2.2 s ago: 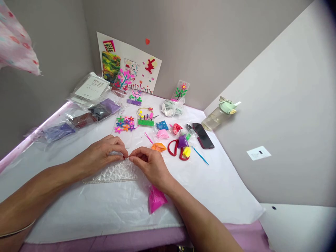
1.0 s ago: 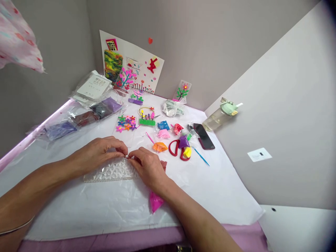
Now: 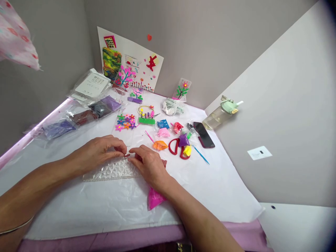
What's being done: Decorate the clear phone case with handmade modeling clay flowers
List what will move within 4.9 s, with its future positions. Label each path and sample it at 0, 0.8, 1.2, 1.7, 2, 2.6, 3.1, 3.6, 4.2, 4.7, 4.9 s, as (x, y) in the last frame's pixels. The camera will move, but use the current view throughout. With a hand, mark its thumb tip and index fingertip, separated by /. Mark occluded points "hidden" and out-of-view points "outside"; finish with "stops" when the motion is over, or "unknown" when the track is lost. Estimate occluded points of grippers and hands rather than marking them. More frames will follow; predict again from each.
left hand: (125, 152)/(124, 156) (130, 153)/(131, 148) (132, 153)/(134, 155) (125, 141)/(127, 142) (125, 139)/(130, 138) (124, 136)/(118, 145) (122, 140)/(119, 147) (123, 146)/(122, 149) (123, 146)/(122, 147) (121, 151)/(125, 150) (122, 152)/(119, 155)
right hand: (128, 160)/(126, 153) (131, 152)/(135, 146) (130, 151)/(135, 147) (131, 156)/(132, 146) (136, 150)/(136, 145) (135, 148)/(136, 147) (136, 148)/(136, 148) (134, 150)/(135, 151) (133, 151)/(133, 152) stops

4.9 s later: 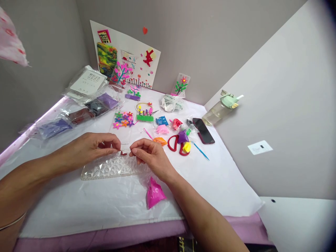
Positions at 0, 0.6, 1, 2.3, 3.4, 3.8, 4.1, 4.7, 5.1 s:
left hand: (119, 150)/(118, 153) (120, 153)/(118, 157) (120, 151)/(116, 155) (130, 154)/(131, 154) (123, 136)/(117, 143) (123, 139)/(123, 139) (121, 136)/(117, 141) (122, 138)/(120, 139) (115, 149)/(114, 150)

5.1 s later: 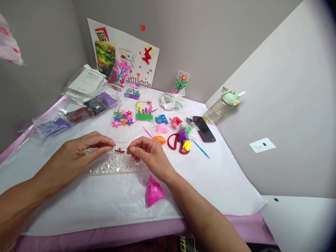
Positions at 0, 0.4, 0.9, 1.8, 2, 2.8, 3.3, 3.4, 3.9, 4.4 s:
left hand: (113, 147)/(113, 148) (114, 155)/(115, 154) (117, 154)/(115, 153) (116, 154)/(116, 154) (116, 154)/(113, 154) (122, 160)/(124, 159) (112, 146)/(112, 144) (112, 147)/(114, 145) (109, 143)/(101, 159) (115, 149)/(111, 150)
right hand: (127, 147)/(129, 151) (126, 151)/(129, 152) (126, 151)/(128, 152) (125, 151)/(128, 152) (124, 155)/(128, 151) (117, 161)/(127, 157) (126, 150)/(131, 151) stops

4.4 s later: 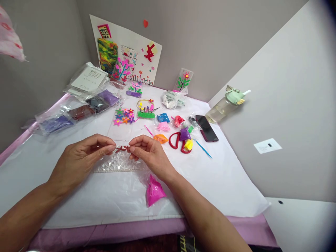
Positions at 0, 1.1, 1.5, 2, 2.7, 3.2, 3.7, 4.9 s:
brown clay flower: (121, 149) (121, 149) (121, 149) (121, 149) (119, 149) (104, 157) stops
small strip of brown clay: (129, 148) (129, 150) (129, 150) (128, 150) (129, 149) (131, 145) (141, 133) (136, 135)
pink sculpting tool: (149, 131) (149, 131) (149, 131) (149, 131) (149, 131) (149, 131) (149, 131) (156, 123)
left hand: (116, 146)/(113, 148) (119, 153)/(119, 153) (120, 154)/(119, 155) (122, 155)/(118, 157) (116, 149)/(119, 147) (103, 139)/(108, 138) unknown
right hand: (128, 149)/(130, 146) (129, 150)/(129, 151) (129, 150)/(130, 151) (129, 150)/(129, 151) (130, 150)/(130, 149) (133, 145)/(133, 144) (141, 134)/(144, 132) (152, 108)/(152, 107)

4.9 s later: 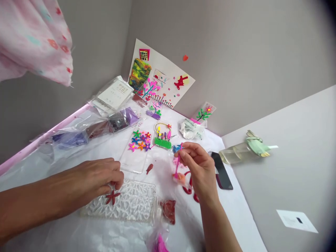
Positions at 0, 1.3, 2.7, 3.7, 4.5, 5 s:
brown clay flower: (112, 197) (138, 189) stops
pink sculpting tool: (178, 164) (155, 188) (160, 178) stops
bag of yellow clay: (204, 192) (204, 192) (204, 192) (204, 192) (326, 244) hidden
left hand: (117, 183)/(112, 193) (135, 182)/(134, 191) (143, 176)/(141, 174) unknown
right hand: (180, 150)/(180, 147) (147, 188)/(141, 193) (152, 247)/(166, 232) (213, 194)/(220, 177) outside/(331, 173) unknown

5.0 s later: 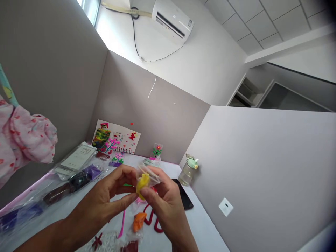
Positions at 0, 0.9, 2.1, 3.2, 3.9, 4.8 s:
bag of yellow clay: (143, 183) (143, 186) (144, 196) (174, 201) (168, 208) (168, 208)
small bit of yellow clay: hidden hidden (123, 186) (96, 200) (99, 205) hidden
left hand: (138, 189)/(138, 180) (129, 181)/(134, 177) (120, 184)/(123, 191) (100, 196)/(104, 196) (104, 202)/(103, 207) (105, 214)/(105, 215)
right hand: (141, 185)/(143, 169) (139, 183)/(134, 182) (135, 192)/(135, 192) (171, 198)/(171, 195) (146, 208)/(141, 207) (110, 236)/(105, 234)

